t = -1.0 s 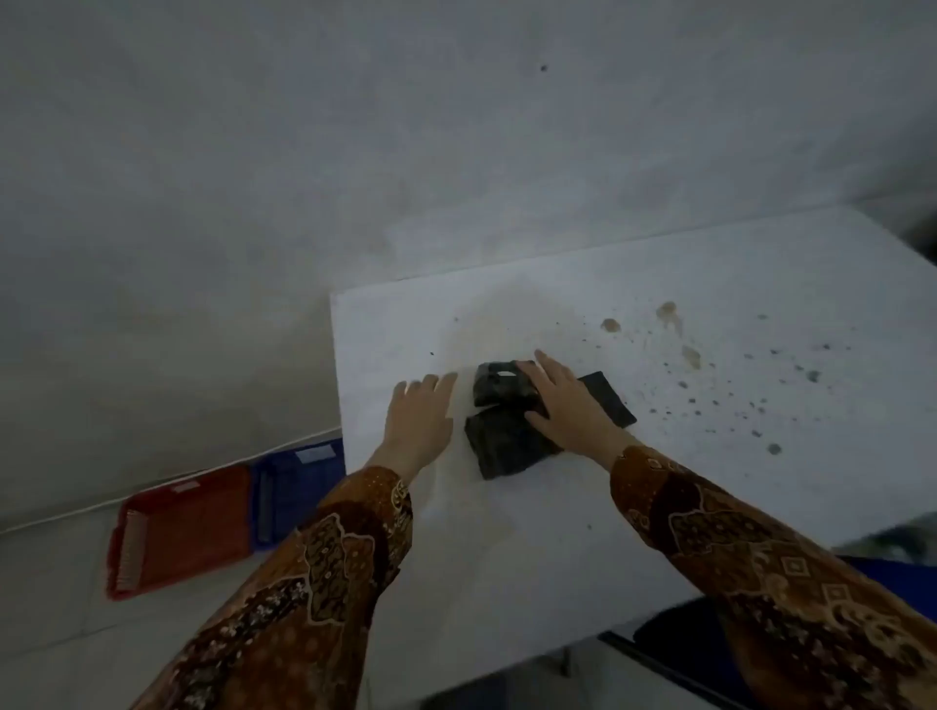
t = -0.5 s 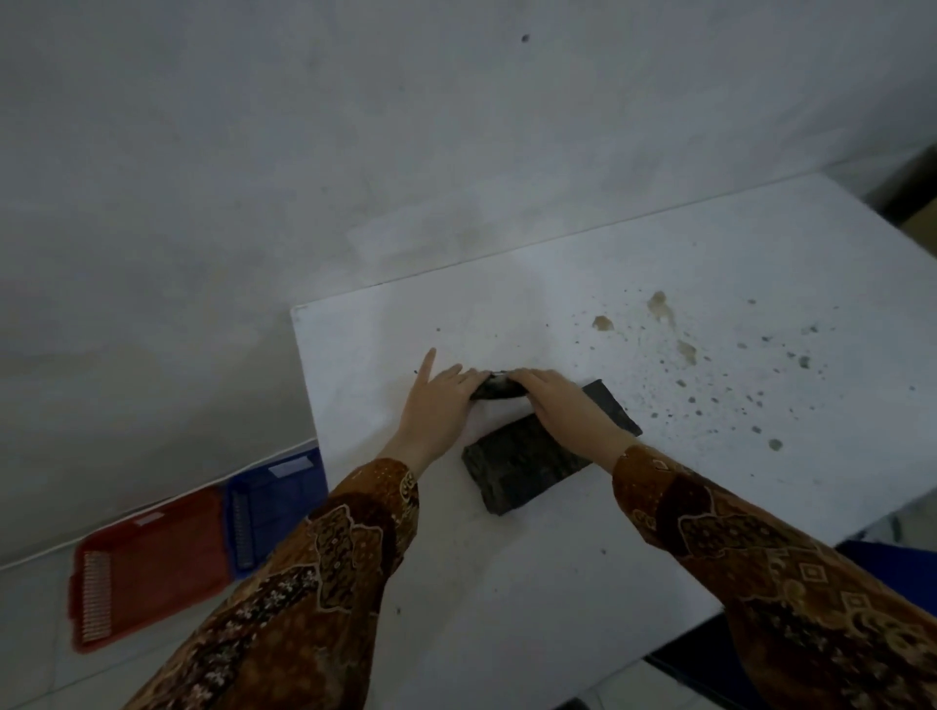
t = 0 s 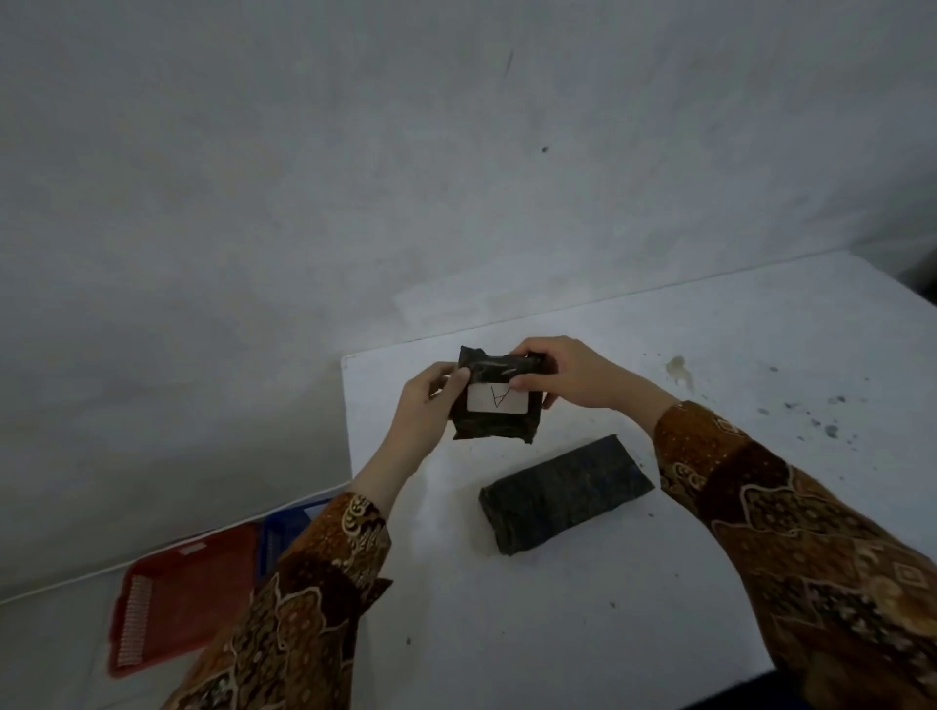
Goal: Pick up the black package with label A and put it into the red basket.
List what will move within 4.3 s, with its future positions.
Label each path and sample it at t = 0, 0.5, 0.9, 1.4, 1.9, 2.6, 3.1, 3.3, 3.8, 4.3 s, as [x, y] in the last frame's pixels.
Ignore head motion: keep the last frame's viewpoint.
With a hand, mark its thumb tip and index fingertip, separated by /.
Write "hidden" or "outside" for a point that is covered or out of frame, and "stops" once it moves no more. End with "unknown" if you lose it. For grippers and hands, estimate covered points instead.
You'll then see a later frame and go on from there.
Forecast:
small black package labeled A: [498, 397] [513, 408] [499, 420] [453, 484] outside [19, 648] [179, 603] [198, 594] stops
left hand: [461, 366]/[470, 369] [490, 406]/[494, 388] [474, 400]/[478, 395] [429, 486]/[435, 469] outside outside [151, 615]/[158, 607] [174, 604]/[180, 598] [114, 648]/[116, 653] outside
right hand: [510, 380]/[505, 369] [514, 382]/[506, 343] [508, 400]/[511, 392] [488, 463]/[480, 469] [145, 684]/[136, 693] [60, 634]/[61, 621] [193, 600]/[200, 591] [208, 591]/[214, 585] [159, 634]/[169, 625] [5, 680]/[37, 647]

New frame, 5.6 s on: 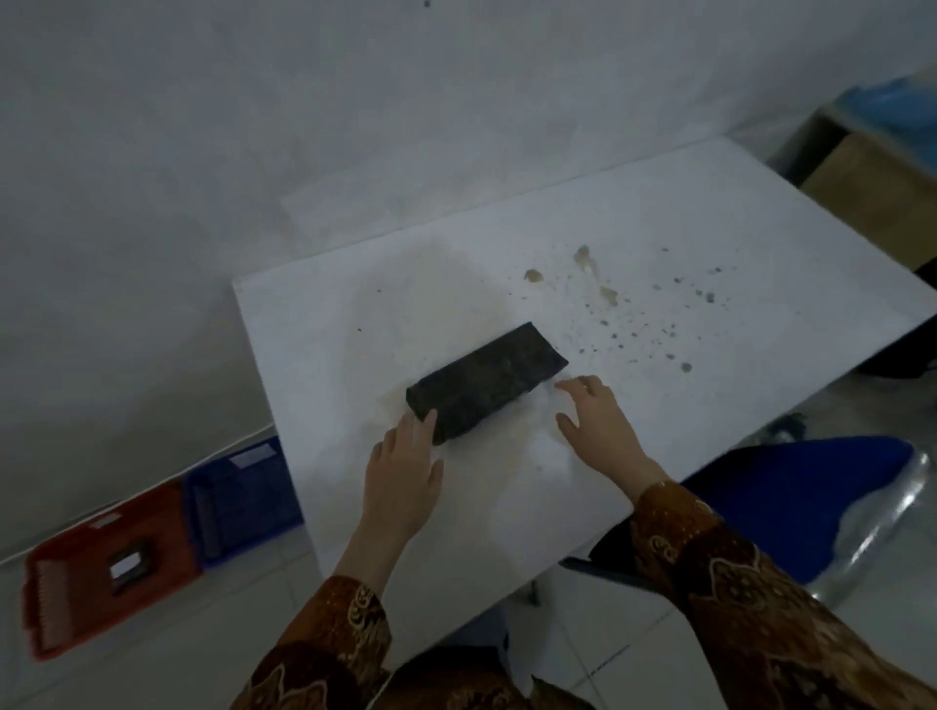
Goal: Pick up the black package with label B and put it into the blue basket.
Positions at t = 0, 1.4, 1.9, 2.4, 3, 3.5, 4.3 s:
long black package labeled B: [486, 382] [464, 362] [444, 349] [463, 393] [460, 458] [186, 607] [245, 523]
left hand: [439, 457]/[427, 410] [395, 340]/[390, 313] [421, 316]/[382, 303] [466, 373]/[455, 335] [402, 513]/[369, 489] outside [190, 552]/[171, 541]
right hand: [559, 411]/[559, 380] [518, 296]/[522, 256] [453, 345]/[449, 328] [507, 346]/[498, 317] [538, 432]/[541, 375] [222, 577]/[243, 511] [252, 511]/[269, 488]

